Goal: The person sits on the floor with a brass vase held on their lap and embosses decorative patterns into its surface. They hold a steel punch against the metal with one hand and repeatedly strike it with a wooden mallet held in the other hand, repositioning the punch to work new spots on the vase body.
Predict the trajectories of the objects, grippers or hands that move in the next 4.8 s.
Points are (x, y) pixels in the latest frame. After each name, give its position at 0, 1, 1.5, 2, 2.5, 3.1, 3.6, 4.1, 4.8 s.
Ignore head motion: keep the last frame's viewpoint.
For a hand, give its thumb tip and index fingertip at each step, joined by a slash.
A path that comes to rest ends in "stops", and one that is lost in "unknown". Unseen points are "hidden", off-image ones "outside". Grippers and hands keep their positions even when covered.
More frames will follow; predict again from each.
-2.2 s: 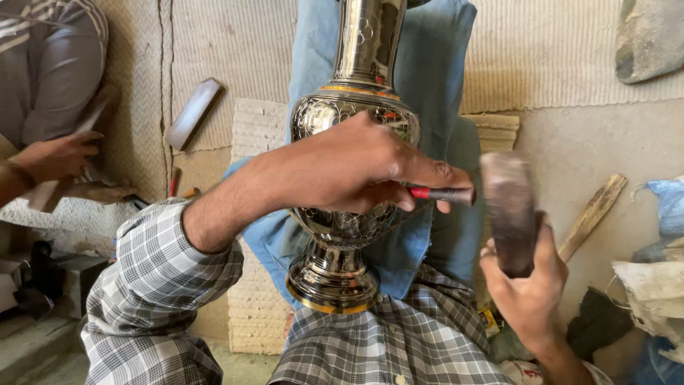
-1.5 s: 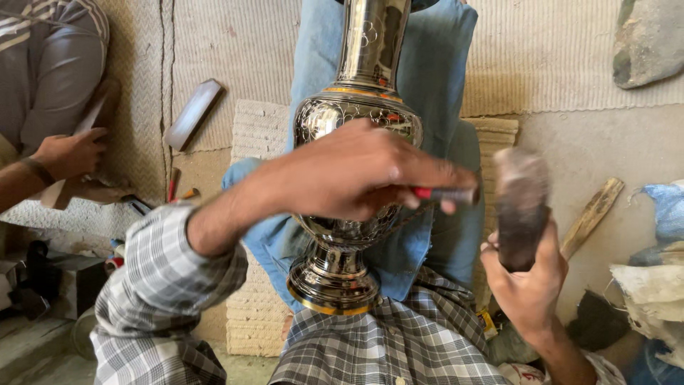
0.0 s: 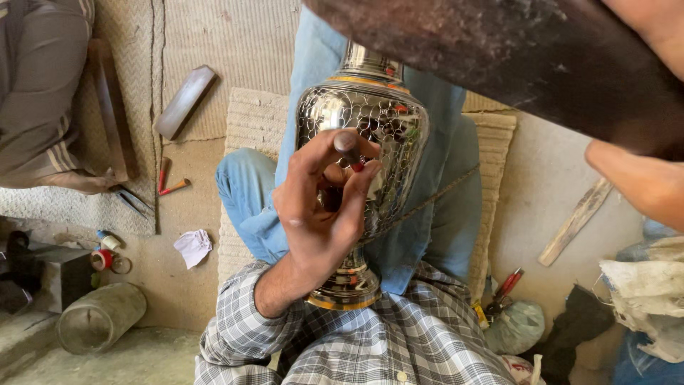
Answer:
steel punch with red band: (349, 152) (429, 165) (445, 200) (440, 227) (410, 145) (402, 152) (353, 153) (363, 151) (445, 183)
dark wooden mallet: (513, 64) (529, 153) (567, 203) (507, 244) (548, 196) (500, 140) (473, 107) (506, 86) (537, 194)
left hand: (365, 165)/(344, 134) (402, 180)/(445, 139) (412, 205)/(473, 185) (411, 230)/(473, 229) (404, 169)/(433, 120) (384, 167)/(413, 117) (358, 174)/(347, 131) (367, 172)/(357, 134) (400, 195)/(463, 162)
right hand: (581, 142)/(536, 49) (551, 213)/(588, 133) (497, 243)/(526, 213) (487, 251)/(499, 250) (513, 220)/(565, 199) (534, 196)/(574, 112) (561, 159)/(515, 73) (597, 168)/(552, 72) (536, 244)/(590, 180)

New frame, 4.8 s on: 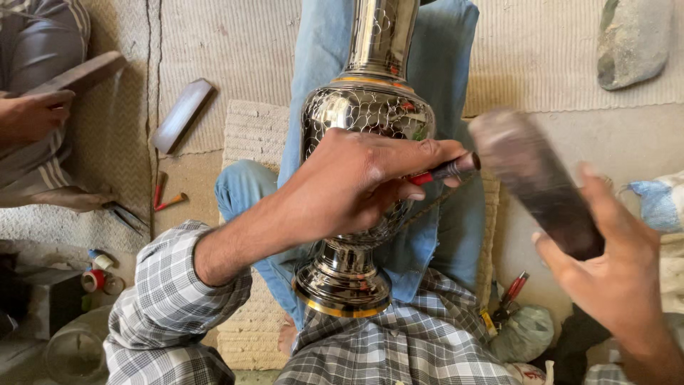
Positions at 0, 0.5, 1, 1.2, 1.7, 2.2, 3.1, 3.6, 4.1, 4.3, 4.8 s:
steel punch with red band: (445, 170) (446, 195) (448, 222) (447, 235) (444, 256) (409, 158) (430, 180) (392, 168) (361, 177) (345, 182) (349, 184)
dark wooden mallet: (537, 184) (586, 206) (566, 257) (512, 252) (507, 272) (548, 288) (600, 150) (529, 120) (485, 132) (505, 78) (482, 94)
left hand: (398, 186)/(463, 146) (409, 207)/(468, 178) (415, 225)/(478, 213) (413, 241)/(479, 234) (423, 249)/(481, 262) (405, 186)/(424, 122) (399, 197)/(445, 153) (381, 188)/(385, 138) (368, 194)/(356, 151) (363, 196)/(343, 168) (365, 199)/(346, 169)
right hand: (540, 235)/(590, 165) (508, 254)/(568, 206) (505, 263)/(559, 242) (498, 266)/(543, 255) (493, 269)/(520, 268) (411, 269)/(463, 224) (546, 223)/(585, 173) (569, 202)/(553, 120) (608, 164)/(523, 109) (607, 164)/(516, 109) (596, 178)/(504, 112)

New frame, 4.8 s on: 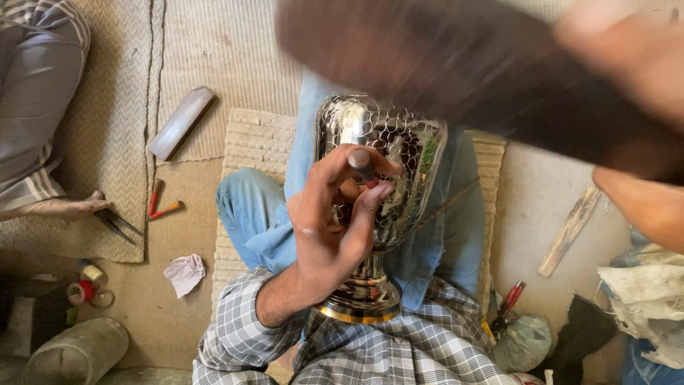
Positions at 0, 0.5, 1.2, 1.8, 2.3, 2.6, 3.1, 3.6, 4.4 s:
steel punch with red band: (364, 169) (378, 182) (432, 181) (450, 221) (450, 251) (441, 264) (438, 266) (397, 173) (390, 168)
dark wooden mallet: (492, 80) (503, 144) (576, 171) (559, 242) (578, 315) (512, 293) (568, 335) (544, 222) (520, 155)
left hand: (379, 185)/(362, 153) (383, 186)/(372, 153) (410, 196)/(447, 156) (418, 223)/(481, 210) (418, 251)/(481, 250) (417, 262)/(470, 275) (410, 259)/(463, 271) (389, 195)/(406, 153) (380, 183)/(392, 142)
right hand: (601, 159)/(516, 94) (609, 182)/(549, 108) (575, 231)/(579, 200) (500, 270)/(562, 241) (501, 277)/(519, 275) (491, 273)/(517, 274) (514, 280)/(545, 288) (486, 239)/(529, 229) (555, 204)/(577, 143)

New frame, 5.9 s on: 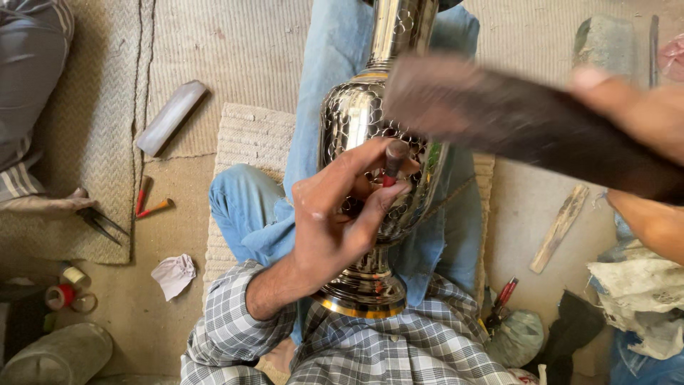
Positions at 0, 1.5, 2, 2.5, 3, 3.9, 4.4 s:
steel punch with red band: (393, 164) (424, 279) (438, 245) (428, 265) (428, 275) (348, 216) (353, 228)
dark wooden mallet: (529, 125) (541, 328) (525, 327) (512, 273) (515, 322) (499, 214) (431, 205)
left hand: (395, 186)/(386, 135) (402, 276)/(449, 280) (411, 246)/(456, 249) (402, 267)/(448, 267) (405, 272)/(446, 282) (364, 229)/(343, 203) (367, 232)/(348, 221)
right hand: (616, 173)/(577, 125) (476, 283)/(492, 285) (452, 291)/(480, 293) (433, 289)/(462, 276) (462, 285)/(481, 292) (494, 246)/(529, 236) (509, 246)/(477, 209)

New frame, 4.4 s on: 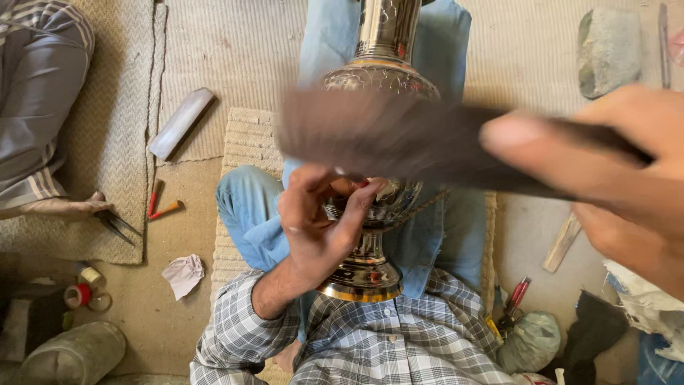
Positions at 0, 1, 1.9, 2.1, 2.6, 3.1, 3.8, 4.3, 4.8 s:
steel punch with red band: (353, 176) (440, 201) (457, 223) (455, 233) (456, 218) (352, 169) (385, 177) (408, 183) (441, 199)
dark wooden mallet: (449, 142) (548, 219) (537, 253) (583, 296) (510, 236) (499, 194) (453, 194) (510, 173) (556, 205)
left hand: (370, 183)/(346, 164) (413, 211)/(458, 181) (425, 231)/(485, 221) (424, 234)/(479, 232) (420, 213)/(481, 205) (371, 181)/(355, 152) (358, 212)/(323, 182) (392, 197)/(413, 161) (408, 209)/(450, 181)
right hand: (552, 190)/(511, 131) (524, 251)/(563, 225) (487, 260)/(554, 249) (492, 264)/(541, 270) (500, 260)/(571, 248) (514, 225)/(544, 196) (607, 221)/(519, 187) (586, 213)/(581, 150) (542, 245)/(578, 208)

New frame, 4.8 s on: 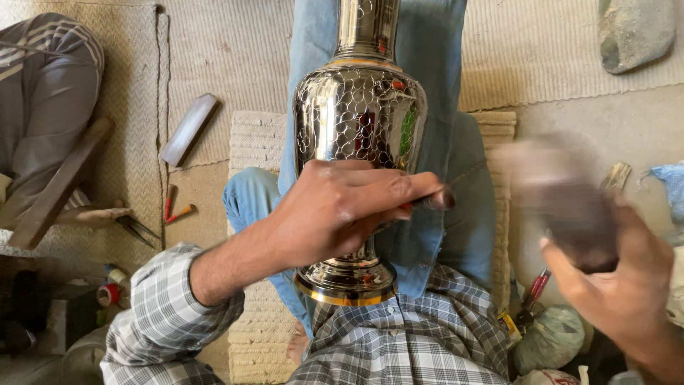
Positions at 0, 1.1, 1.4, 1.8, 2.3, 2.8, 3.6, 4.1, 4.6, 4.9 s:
steel punch with red band: (430, 201) (458, 229) (457, 216) (443, 191) (393, 181) (418, 187) (457, 198) (463, 218) (456, 227) (468, 215)
dark wooden mallet: (563, 201) (584, 289) (538, 241) (584, 195) (496, 170) (488, 182) (522, 213) (567, 240) (499, 248) (538, 248)
left hand: (398, 212)/(437, 183) (425, 237)/(489, 230) (426, 222)/(479, 214) (401, 202)/(452, 163) (382, 187)/(396, 162) (380, 187)/(375, 170) (430, 205)/(479, 183) (431, 228)/(495, 214) (434, 221)/(492, 220) (433, 223)/(488, 221)
right hand: (549, 243)/(586, 205) (502, 267)/(605, 276) (497, 259)/(548, 237) (538, 236)/(576, 199) (571, 212)/(563, 148) (591, 226)/(552, 156) (526, 251)/(569, 222) (491, 262)/(564, 231) (474, 264)/(506, 251) (476, 264)/(536, 242)

